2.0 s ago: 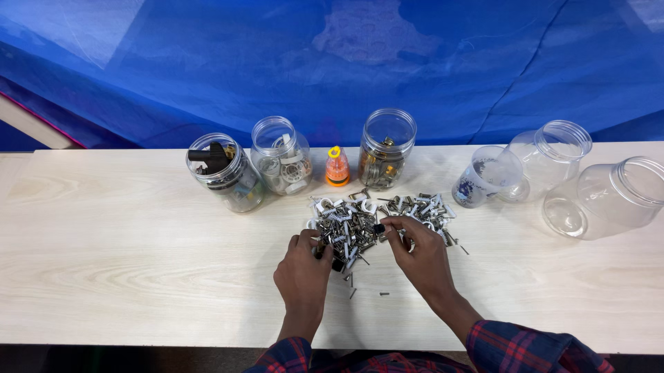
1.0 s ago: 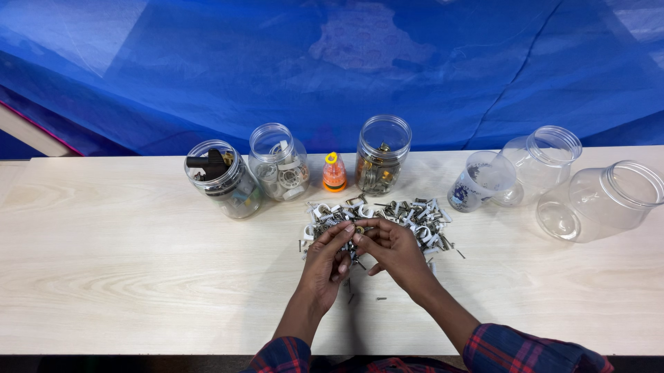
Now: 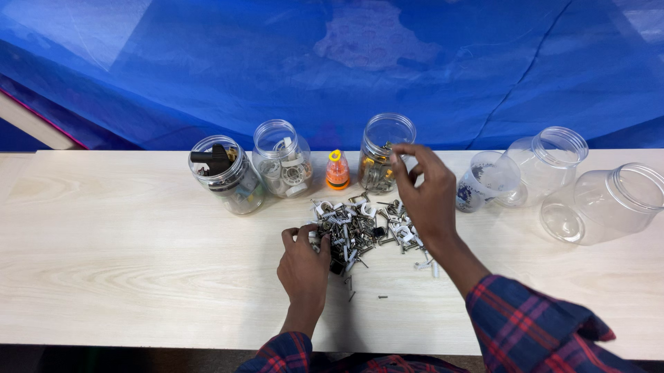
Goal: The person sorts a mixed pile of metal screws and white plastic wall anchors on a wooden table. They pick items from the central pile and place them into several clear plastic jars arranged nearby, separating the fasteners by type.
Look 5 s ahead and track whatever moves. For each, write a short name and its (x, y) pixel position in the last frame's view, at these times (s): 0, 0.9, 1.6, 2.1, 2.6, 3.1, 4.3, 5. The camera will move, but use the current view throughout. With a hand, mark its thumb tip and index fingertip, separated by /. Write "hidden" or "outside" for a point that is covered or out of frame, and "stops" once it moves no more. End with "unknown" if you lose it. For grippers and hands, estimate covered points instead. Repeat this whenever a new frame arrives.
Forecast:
dark round metal washer: hidden (334, 236) (367, 219) (398, 140) hidden hidden hidden hidden
left hand: (325, 236)/(313, 231) (336, 238)/(331, 237) (358, 225)/(357, 220) (330, 222)/(330, 222) (330, 243)/(309, 222) (360, 248)/(315, 220) (389, 261)/(354, 208) (370, 307)/(355, 240)
right hand: (393, 160)/(395, 151) (390, 233)/(388, 225) (374, 234)/(377, 221) (410, 150)/(411, 146) (426, 172)/(425, 171) (406, 246)/(436, 218) (379, 258)/(393, 213) (372, 306)/(369, 241)

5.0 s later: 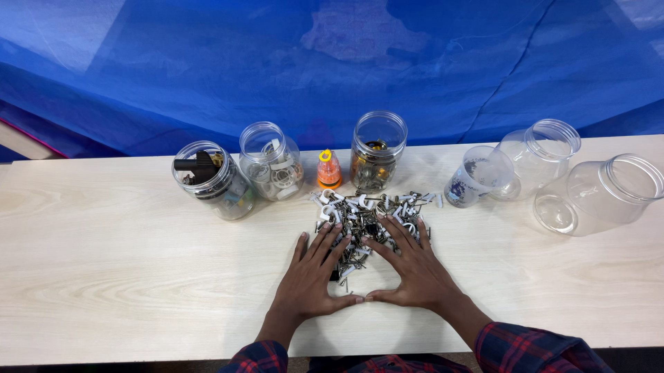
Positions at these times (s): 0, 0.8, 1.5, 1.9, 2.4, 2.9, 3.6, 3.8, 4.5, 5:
black plastic block: (334, 275) (317, 263) (315, 252) (312, 247) (339, 213) (250, 157) hidden hidden hidden hidden
small black plastic cap: (371, 229) (371, 229) (371, 229) (373, 220) (359, 214) (357, 216) (355, 217) (353, 216) (240, 159) hidden
left hand: (364, 304)/(347, 237) (331, 266)/(321, 253) (331, 259)/(311, 245) (321, 251)/(310, 246) (336, 210)/(342, 201) (261, 160)/(250, 153) (235, 155)/(227, 153) (323, 200)/(317, 191) (240, 170)/(232, 167) (218, 159)/(209, 167)
right hand: (366, 302)/(362, 237) (369, 265)/(378, 222) (371, 234)/(373, 222) (375, 225)/(379, 221) (367, 220)/(362, 211) (359, 223)/(357, 215) (357, 223)/(354, 216) (356, 223)/(352, 214) (355, 233)/(349, 227) (354, 235)/(348, 229)

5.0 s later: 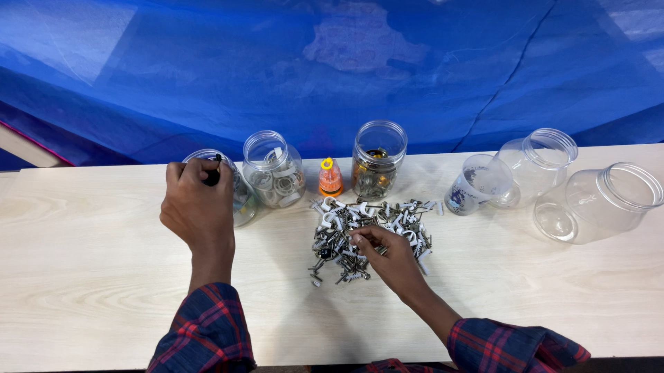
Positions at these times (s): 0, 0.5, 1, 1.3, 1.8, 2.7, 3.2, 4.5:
small black round knob: (325, 253) (325, 253) (318, 246) (293, 209) hidden hidden hidden hidden
pile of screws and white wall anchors: (363, 234) (363, 234) (363, 234) (363, 234) (363, 234) (368, 224) stops
left hand: (225, 166)/(215, 174) (317, 236)/(307, 223) (328, 250)/(322, 244) (298, 214)/(290, 209) (223, 156)/(219, 154) (359, 263)/(323, 216) (365, 253)/(324, 210) (364, 262)/(315, 206)
right hand: (357, 241)/(351, 234) (358, 241)/(356, 232) (361, 240)/(357, 232) (363, 241)/(358, 235) (366, 243)/(365, 236) (404, 232)/(413, 218) (422, 228)/(423, 215) (412, 225)/(419, 207)

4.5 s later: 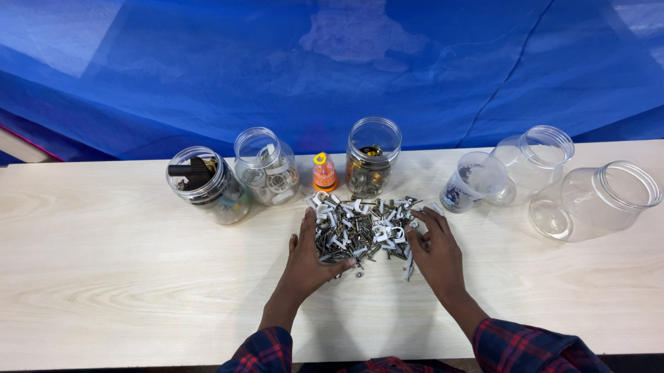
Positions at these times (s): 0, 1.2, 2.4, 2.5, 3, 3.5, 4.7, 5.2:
translucent plastic cup with blue print: (473, 181) (473, 181) (468, 177) (464, 179) (492, 200) (509, 202) stops
clear plastic jar: (529, 166) (529, 166) (529, 166) (529, 166) (529, 166) (529, 166) (441, 156) (435, 161)
right hand: (407, 229)/(413, 211) (432, 230)/(437, 216) (456, 193)/(463, 188) (458, 192)/(466, 189) (477, 212)/(502, 220) (512, 205)/(552, 209) (449, 160)/(447, 138) (442, 158)/(445, 140)

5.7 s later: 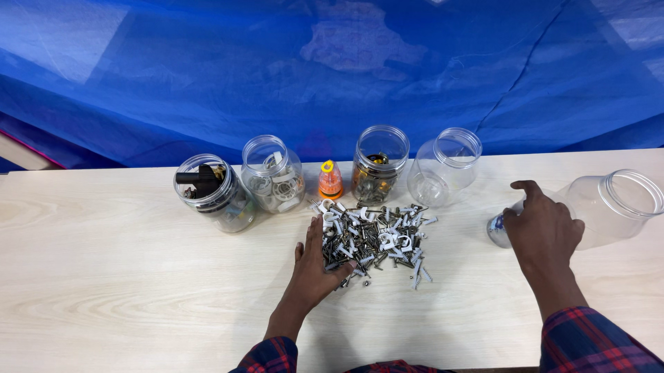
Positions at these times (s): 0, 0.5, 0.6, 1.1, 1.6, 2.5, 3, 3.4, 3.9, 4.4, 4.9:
translucent plastic cup with blue print: (513, 220) (511, 185) (528, 183) stops
white plastic cable clip: hidden (405, 244) (405, 244) (405, 244) (407, 243) (391, 225) (408, 201) (480, 131) hidden hidden hidden
left hand: (359, 265)/(319, 216) (358, 266)/(319, 216) (359, 266)/(319, 216) (357, 266)/(318, 217) (355, 247)/(327, 211) (381, 234)/(388, 232) (397, 226)/(390, 206) (387, 259)/(378, 231) (371, 265)/(365, 236) (363, 242)/(360, 218) (359, 230)/(365, 211)
right hand: (508, 212)/(519, 187) (506, 201)/(511, 173) (503, 200)/(510, 177) (412, 242)/(416, 231) (410, 249)/(412, 246) (398, 228)/(391, 219) (415, 205)/(411, 194) (474, 134)/(486, 122) (452, 170)/(458, 159) (453, 176)/(463, 159) (387, 233)/(386, 224)

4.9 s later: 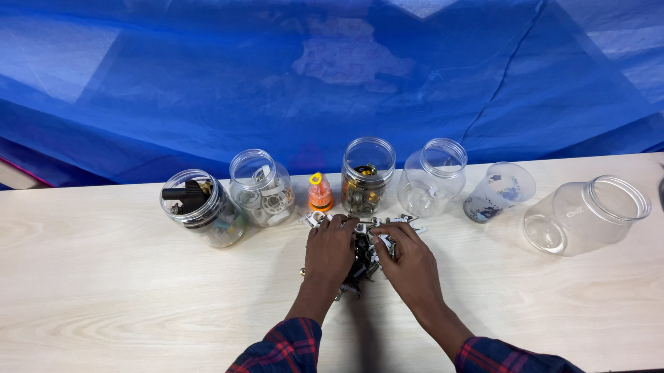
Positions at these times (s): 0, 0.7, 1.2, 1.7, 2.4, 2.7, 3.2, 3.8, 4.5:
white plastic cable clip: hidden hidden hidden (376, 222) (435, 174) (461, 147) hidden hidden hidden
white plastic cable clip: hidden hidden hidden hidden hidden hidden (315, 237) (320, 230) (405, 193)
left hand: (349, 239)/(354, 220) (351, 236)/(353, 232) (369, 240)/(364, 230) (373, 233)/(369, 225) (351, 241)/(344, 222) (331, 247)/(322, 232) (317, 242)/(314, 230) (328, 237)/(317, 229) (360, 244)/(339, 224)
right hand: (374, 242)/(373, 233) (380, 252)/(377, 243) (380, 250)/(377, 243) (384, 234)/(388, 219) (436, 186)/(440, 179) (461, 156)/(470, 151) (414, 222)/(409, 216) (385, 239)/(381, 229) (407, 197)/(405, 186)

